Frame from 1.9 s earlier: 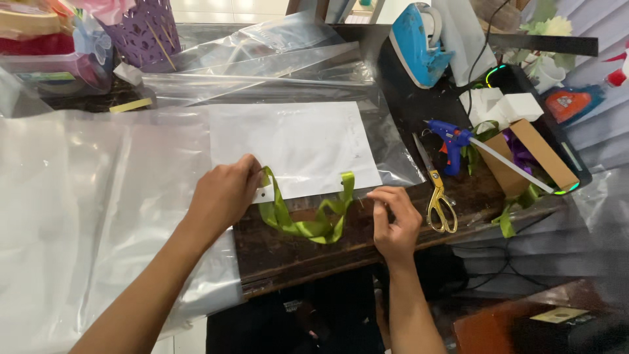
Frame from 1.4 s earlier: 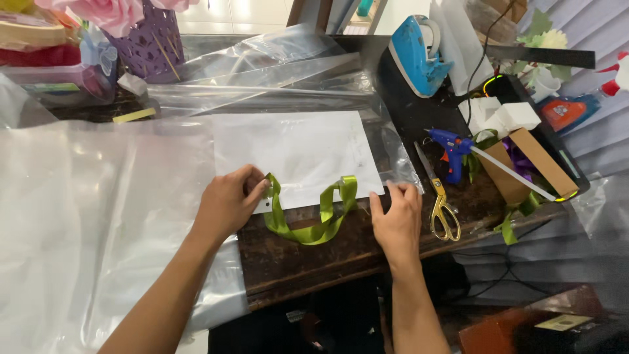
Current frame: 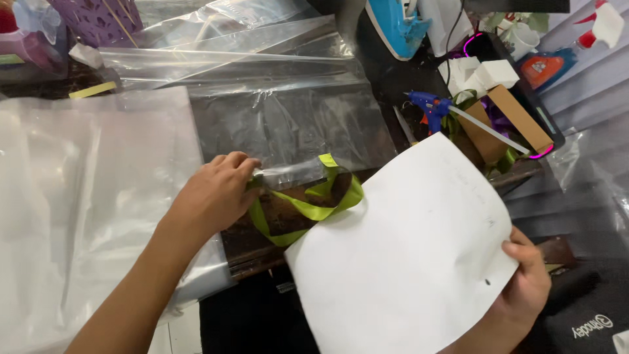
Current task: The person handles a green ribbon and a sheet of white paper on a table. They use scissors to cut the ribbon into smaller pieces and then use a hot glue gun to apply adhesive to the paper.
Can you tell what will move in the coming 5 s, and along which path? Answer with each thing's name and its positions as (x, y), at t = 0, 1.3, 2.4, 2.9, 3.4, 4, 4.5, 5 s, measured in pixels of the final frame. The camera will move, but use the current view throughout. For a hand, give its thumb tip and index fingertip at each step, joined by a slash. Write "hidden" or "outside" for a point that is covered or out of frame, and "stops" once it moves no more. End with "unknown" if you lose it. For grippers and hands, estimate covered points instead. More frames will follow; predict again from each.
white paper sheet: (408, 251) (329, 144) (307, 162) (333, 156) (342, 163) stops
clear plastic bag with green ribbon handles: (310, 209) (254, 297) (245, 291) (190, 254) (153, 190) outside hidden outside
left hand: (259, 191)/(258, 165) (239, 342)/(182, 340) (225, 340)/outside (137, 253)/(167, 289) (51, 234)/(51, 247) outside unknown
right hand: (511, 247)/(492, 221) (360, 211)/(360, 229) (286, 239)/(267, 237) (303, 226)/(298, 189) (239, 213)/(228, 189) (170, 237)/(146, 196) (12, 280)/(15, 306) outside

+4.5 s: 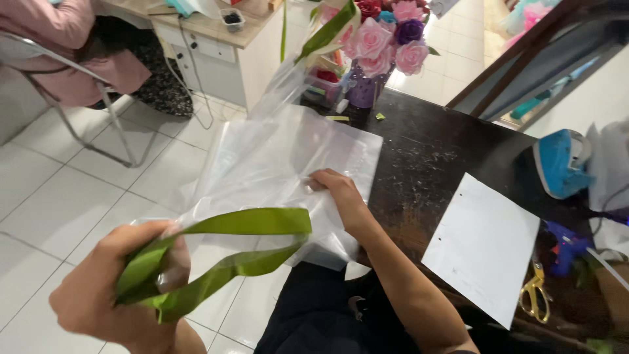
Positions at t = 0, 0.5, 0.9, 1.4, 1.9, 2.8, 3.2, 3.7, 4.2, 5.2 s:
clear plastic bag with green ribbon handles: (231, 241) (153, 186) (77, 68) (205, 146) (204, 131) (237, 151) (225, 152) (219, 156) (189, 112) outside
left hand: (145, 229)/(169, 222) (114, 155)/(119, 168) (33, 88)/(22, 90) (204, 146)/(194, 147) (209, 123)/(213, 120) (234, 116)/(257, 134) (209, 119)/(218, 125) (207, 120)/(236, 129) (200, 71)/(211, 75) outside
right hand: (316, 176)/(306, 187) (245, 106)/(227, 100) (225, 136)/(222, 128) (217, 137)/(206, 139) (223, 145)/(216, 146) (232, 161)/(230, 157) (224, 165)/(230, 161) (226, 146)/(213, 151) (230, 129)/(224, 131) outside

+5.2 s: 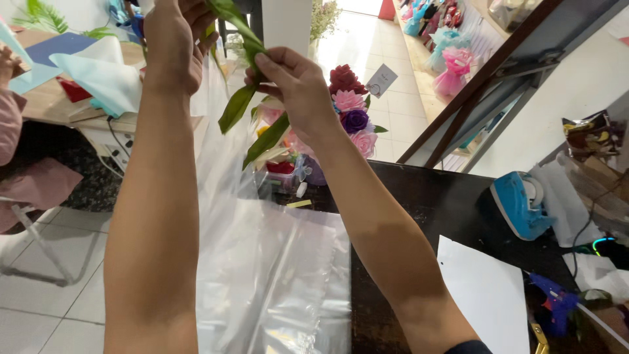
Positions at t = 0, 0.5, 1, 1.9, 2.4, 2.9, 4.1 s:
clear plastic bag with green ribbon handles: (248, 59) (271, 134) (278, 130) (257, 148) stops
clear plastic bag: hidden hidden hidden (262, 298) (262, 298) (260, 288) (345, 296)
left hand: outside (229, 79)/(252, 90) (285, 151)/(275, 130) (297, 335)/(274, 300) (334, 333)/(305, 289) (314, 305)/(307, 277) (272, 287)/(265, 260)
right hand: (259, 62)/(255, 61) (287, 127)/(285, 127) (294, 149)/(294, 145) (346, 297)/(355, 279) (328, 300)/(339, 271) (328, 295)/(326, 292) (363, 282)/(359, 296)

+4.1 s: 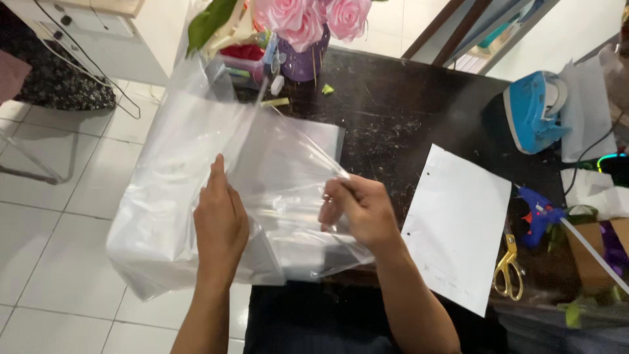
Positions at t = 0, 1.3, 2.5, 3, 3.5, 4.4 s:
clear plastic bag: (285, 197) (496, 146) (465, 142) (484, 144) (442, 157) (407, 141)
blue hot glue gun: (540, 211) (540, 211) (540, 211) (540, 211) (540, 211) (587, 210)
left hand: (226, 187)/(219, 157) (300, 193)/(287, 167) (443, 195)/(434, 181) (438, 86)/(447, 85) (377, 164)/(365, 140) (344, 142)/(333, 160)
right hand: (328, 185)/(323, 199) outside (447, 193)/(442, 211) (421, 190)/(402, 202) (422, 293)/(419, 288) (565, 223)/(569, 236)

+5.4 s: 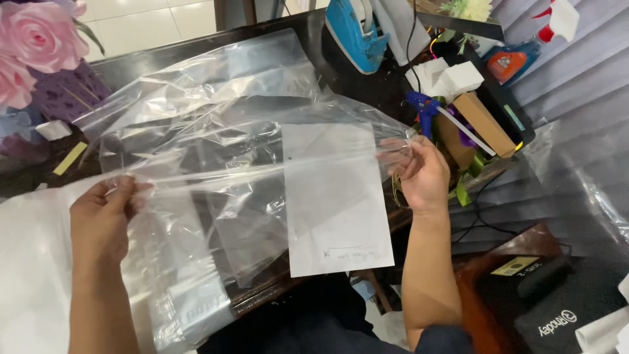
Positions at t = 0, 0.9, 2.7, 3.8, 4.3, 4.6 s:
clear plastic bag: (246, 148) (233, 155) (255, 175) (278, 117) (237, 143) (231, 144)
clear plastic bag: (177, 206) (160, 197) (40, 289) outside outside outside
left hand: (130, 177)/(135, 180) (82, 193)/(150, 155) outside outside (143, 274)/(94, 248) (181, 304)/(151, 258)
right hand: (412, 145)/(406, 147) (382, 156)/(377, 143) (334, 173)/(341, 148) (402, 110)/(397, 102) (313, 123)/(313, 120) (285, 151)/(266, 140)

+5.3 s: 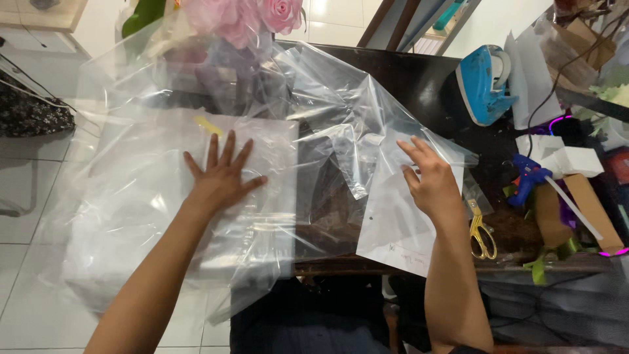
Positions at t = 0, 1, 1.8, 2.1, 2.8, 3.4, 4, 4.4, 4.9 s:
white paper sheet: (405, 206) (405, 206) (405, 206) (405, 206) (415, 195) (432, 194) (537, 176) (404, 159) (418, 171)
clear plastic bag: (354, 128) (369, 124) (370, 123) (370, 123) (370, 123) (363, 125) (356, 130) (348, 121) (358, 126)
clear plastic bag: (167, 167) (201, 149) stops
left hand: (267, 178)/(252, 143) (330, 142)/(320, 143) (303, 187)/(300, 149) (290, 184)/(290, 145) (328, 204)/(335, 181) (337, 188)/(339, 179) (324, 182)/(323, 191) (338, 196)/(337, 194) (336, 212)/(333, 212)
right hand: (406, 168)/(399, 142) (417, 212)/(435, 183) (433, 183)/(447, 162) (448, 195)/(452, 183) (411, 231)/(417, 225) (425, 251)/(418, 240) outside (469, 221)/(467, 210) (460, 230)/(484, 218)

